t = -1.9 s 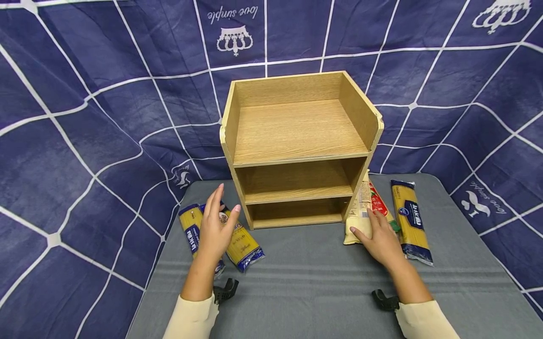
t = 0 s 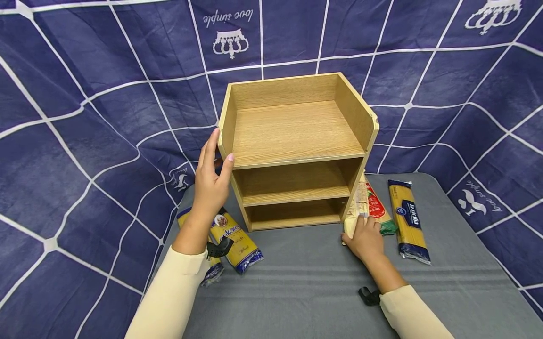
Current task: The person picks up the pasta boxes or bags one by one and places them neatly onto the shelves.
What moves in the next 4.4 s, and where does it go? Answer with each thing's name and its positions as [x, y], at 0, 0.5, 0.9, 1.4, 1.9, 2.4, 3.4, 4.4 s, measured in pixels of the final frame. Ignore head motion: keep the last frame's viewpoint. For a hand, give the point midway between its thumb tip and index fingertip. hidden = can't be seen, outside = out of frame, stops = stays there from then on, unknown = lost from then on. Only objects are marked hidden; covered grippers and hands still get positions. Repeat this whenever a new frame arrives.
pale yellow pasta bag: [358, 205] [356, 208] [358, 209] [362, 216] [367, 210] [363, 217] [365, 221] [369, 217]
right hand: [353, 227] [357, 226] [363, 224] [369, 226] [370, 227] [362, 237] [364, 237] [371, 237]

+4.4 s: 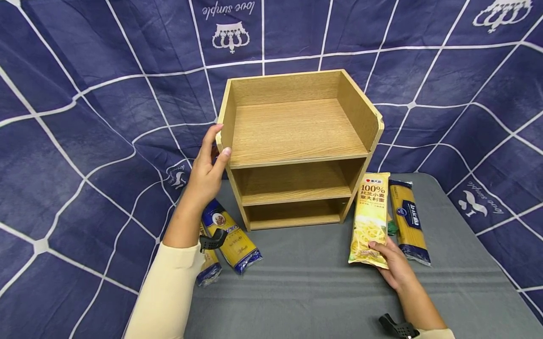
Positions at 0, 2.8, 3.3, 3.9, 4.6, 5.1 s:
pale yellow pasta bag: [371, 218] [390, 177] [394, 166] [401, 156] [409, 143] [409, 138]
right hand: [372, 238] [392, 205] [397, 194] [406, 185] [416, 172] [415, 169]

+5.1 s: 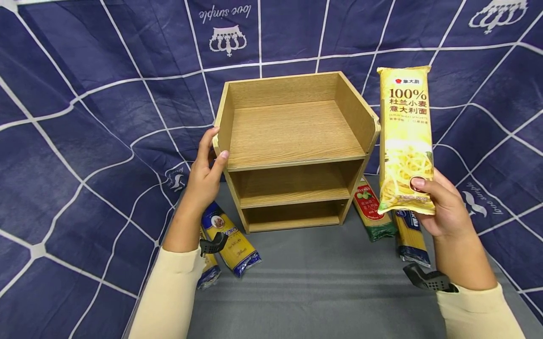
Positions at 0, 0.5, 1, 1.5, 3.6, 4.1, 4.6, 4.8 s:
pale yellow pasta bag: [406, 139] [400, 137] [392, 138] [373, 144] hidden hidden [348, 152] [348, 151]
right hand: [412, 171] [409, 170] [402, 173] [386, 178] unknown

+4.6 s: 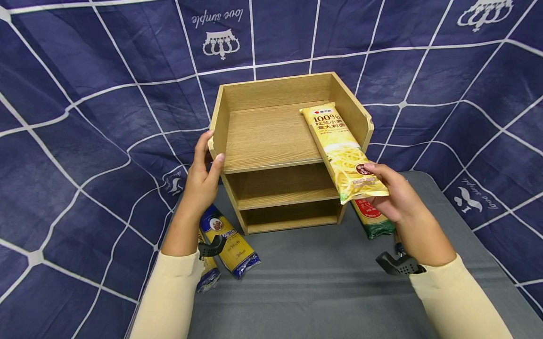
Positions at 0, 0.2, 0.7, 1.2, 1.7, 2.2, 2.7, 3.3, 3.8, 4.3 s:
pale yellow pasta bag: [341, 151] [341, 150] [341, 150] [336, 145] [338, 144] [336, 144] [334, 139] [329, 133] stops
right hand: [362, 165] [363, 167] [363, 171] [356, 164] [364, 167] [354, 177] [347, 170] [343, 159] [341, 157] [349, 160]

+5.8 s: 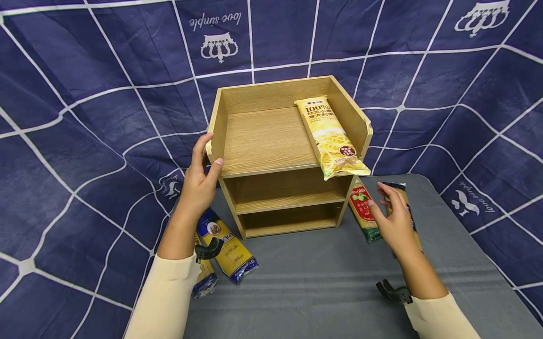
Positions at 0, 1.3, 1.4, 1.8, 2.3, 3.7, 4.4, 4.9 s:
right hand: [375, 193] [372, 214] [372, 214] [374, 216] [373, 220] [367, 234] stops

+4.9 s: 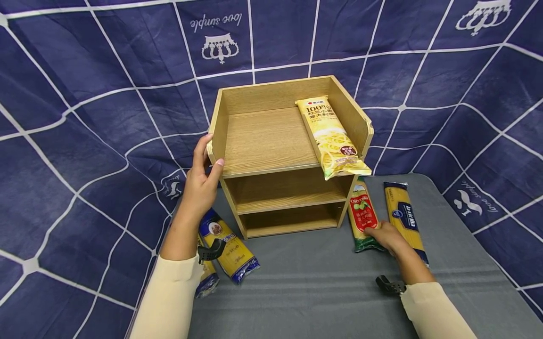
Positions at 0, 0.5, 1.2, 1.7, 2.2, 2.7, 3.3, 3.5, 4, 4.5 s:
right hand: [371, 232] [370, 233] [368, 233] [366, 232] [367, 229] [371, 227] [376, 225] [377, 224] [378, 223] [380, 220]

